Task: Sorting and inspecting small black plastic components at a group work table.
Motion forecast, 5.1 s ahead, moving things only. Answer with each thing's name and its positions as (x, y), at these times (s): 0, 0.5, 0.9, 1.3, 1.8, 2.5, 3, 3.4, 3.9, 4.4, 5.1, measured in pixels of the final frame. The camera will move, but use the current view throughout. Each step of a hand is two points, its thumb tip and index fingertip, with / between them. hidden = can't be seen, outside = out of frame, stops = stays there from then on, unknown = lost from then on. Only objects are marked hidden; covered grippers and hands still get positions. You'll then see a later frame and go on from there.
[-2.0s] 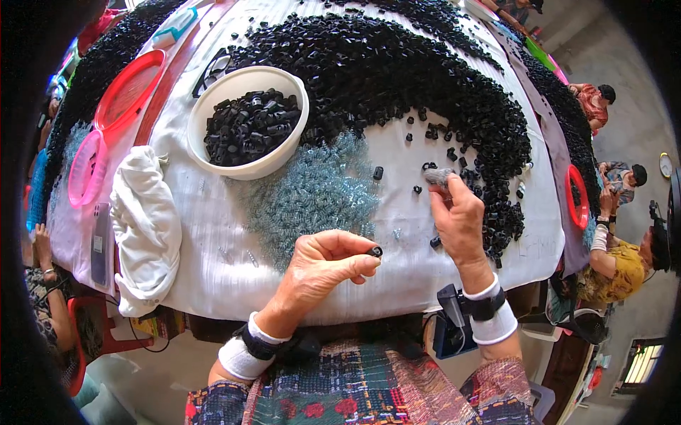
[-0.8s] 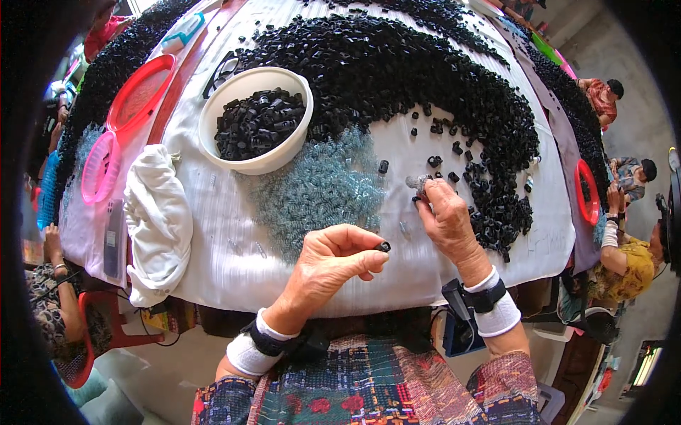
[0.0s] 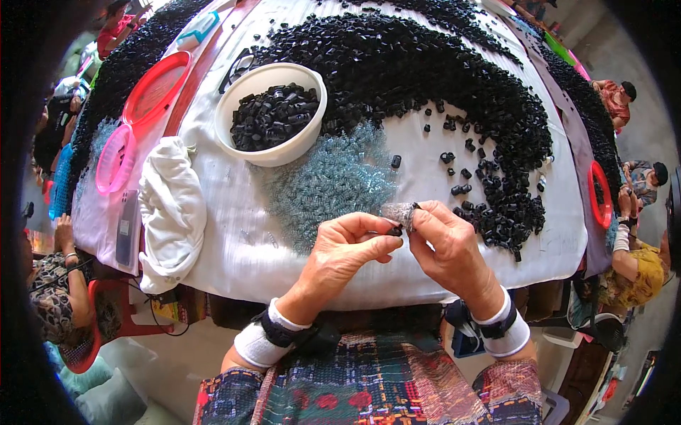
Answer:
left hand: (392, 242)/(392, 230) (396, 242)/(393, 230) (395, 240)/(394, 228) (399, 243)/(396, 233) (394, 242)/(393, 231) (392, 227)/(396, 227) (399, 238)/(400, 238) (389, 224)/(397, 225) (381, 227)/(388, 229) (269, 114)/(291, 113) (403, 241)/(403, 231)
right hand: (416, 231)/(407, 218) (414, 238)/(406, 219) (415, 235)/(413, 221) (415, 227)/(414, 209) (408, 234)/(407, 217) (394, 245)/(409, 204) (396, 247)/(410, 233) (399, 238)/(414, 227) (404, 243)/(416, 227) (457, 217)/(460, 198) (410, 255)/(407, 228)

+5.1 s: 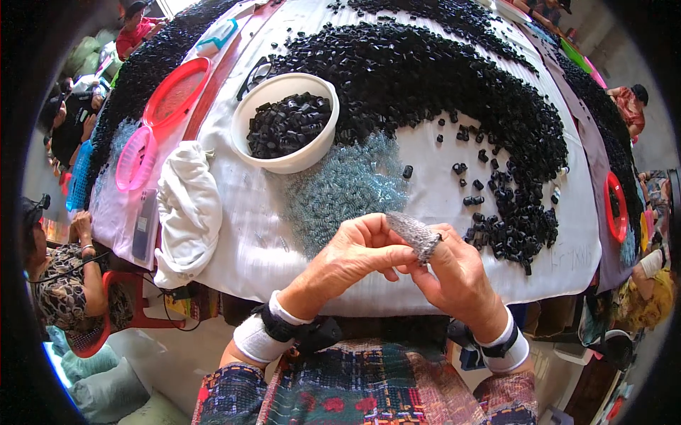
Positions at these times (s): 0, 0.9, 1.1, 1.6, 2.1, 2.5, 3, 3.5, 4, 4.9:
black plastic barrel housing: hidden (380, 238) (380, 238) (391, 236) (393, 233) (395, 233) (382, 230) (389, 243) (401, 234) (410, 240)
small metal spring: hidden hidden hidden hidden hidden (425, 237) (411, 221) hidden hidden hidden
left hand: (409, 250)/(411, 240) (369, 238)/(378, 229) (370, 240)/(379, 233) (386, 243)/(390, 235) (393, 240)/(394, 234) (409, 237)/(408, 223) (410, 224)/(408, 225) (406, 220)/(411, 222) (400, 231)/(404, 223) (395, 237)/(401, 227)
right hand: (416, 264)/(412, 237) (433, 229)/(425, 211) (432, 228)/(426, 213) (439, 219)/(441, 209) (441, 214)/(439, 203) (425, 226)/(424, 214) (418, 221)/(413, 205) (432, 222)/(429, 205) (440, 233)/(437, 219) (426, 236)/(435, 228)

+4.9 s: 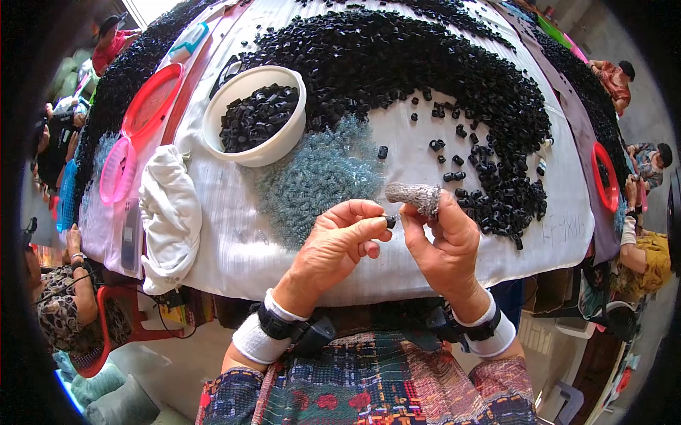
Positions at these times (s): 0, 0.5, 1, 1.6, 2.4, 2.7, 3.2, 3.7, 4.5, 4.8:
left hand: (373, 220)/(379, 210) (375, 223)/(381, 211) (382, 228)/(384, 216) (380, 226)/(382, 214) (379, 225)/(380, 215) (377, 227)/(381, 218) (379, 228)/(383, 217) (394, 235)/(398, 224) (389, 231)/(386, 219) (386, 231)/(382, 218)
right hand: (405, 217)/(413, 208) (405, 217)/(407, 200) (402, 226)/(400, 207) (400, 226)/(396, 204) (410, 223)/(406, 204) (463, 158)/(463, 150) (455, 166)/(447, 148) (452, 170)/(444, 151) (411, 221)/(409, 207) (407, 222)/(402, 209)

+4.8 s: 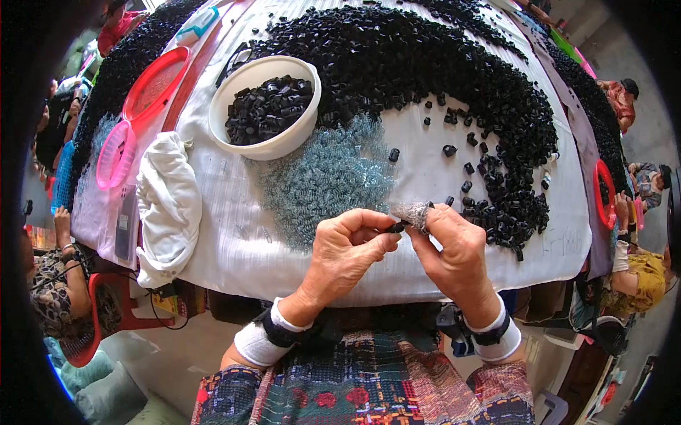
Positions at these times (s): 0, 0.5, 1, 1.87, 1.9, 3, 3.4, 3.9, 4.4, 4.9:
black plastic barrel housing: (396, 227) (393, 227) (386, 223) (396, 231) (396, 231) hidden hidden (405, 257) (400, 223) hidden
left hand: (394, 237)/(391, 223) (393, 234)/(390, 228) (379, 226)/(383, 225) (389, 223)/(394, 228) (387, 221)/(394, 227) (385, 243)/(392, 250) (390, 249)/(396, 252) (400, 249)/(403, 255) (397, 227)/(402, 233) (255, 108)/(281, 106)
right hand: (417, 230)/(414, 217) (407, 237)/(406, 225) (392, 243)/(398, 210) (390, 240)/(407, 225) (391, 239)/(409, 226) (387, 256)/(401, 241) (381, 269)/(402, 242) (389, 264)/(408, 245) (393, 243)/(402, 213) (408, 167)/(397, 149)

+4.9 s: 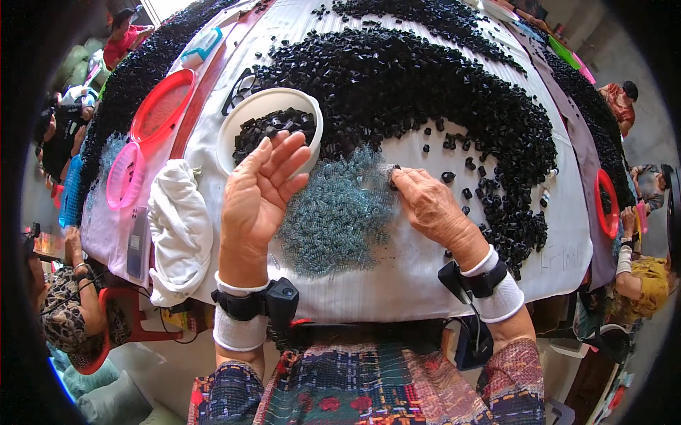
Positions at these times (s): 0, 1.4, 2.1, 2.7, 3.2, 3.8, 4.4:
black plastic barrel housing: (394, 183) (394, 183) (379, 214) (366, 241) (381, 241) (399, 243) (400, 248)
small metal spring: hidden hidden hidden hidden (412, 225) (401, 241) hidden
left hand: (261, 142)/(285, 139) (335, 228)/(348, 221) (368, 239)/(373, 237) (365, 247)/(371, 237) (376, 251)/(378, 240) (394, 257)/(396, 244) (399, 260)/(397, 247)
right hand: (407, 192)/(396, 176) (432, 210)/(422, 193) (393, 261)/(390, 233) (431, 203)/(428, 182) (413, 231)/(414, 205) (405, 246)/(417, 194) (409, 252)/(412, 227)

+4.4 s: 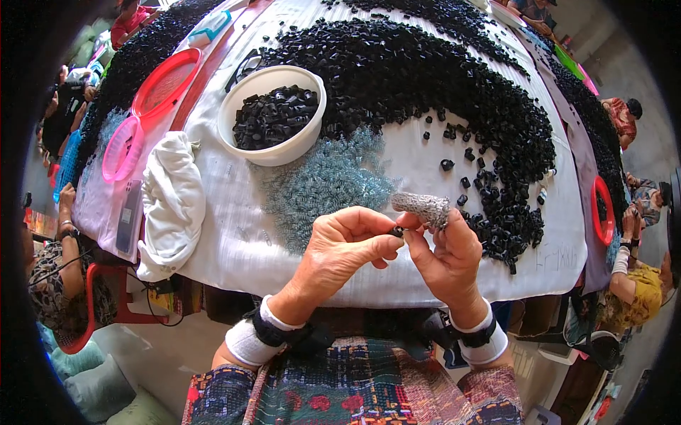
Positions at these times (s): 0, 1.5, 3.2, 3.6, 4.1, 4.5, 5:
black plastic barrel housing: (397, 232) (366, 229) (376, 230) (389, 234) stops
black plastic plunger: hidden hidden (422, 209) (401, 233) (404, 229) (403, 230) (399, 228)
left hand: (397, 241)/(395, 228) (364, 233)/(366, 224) (372, 235)/(372, 226) (386, 240)/(386, 232) (386, 244)/(384, 233) (390, 246)/(388, 236) (391, 247)/(387, 236)
right hand: (407, 233)/(412, 206) (472, 199)/(472, 191) (436, 201)/(428, 185) (413, 238)/(404, 222) (418, 237)/(406, 219) (408, 237)/(401, 219) (405, 234)/(409, 210)

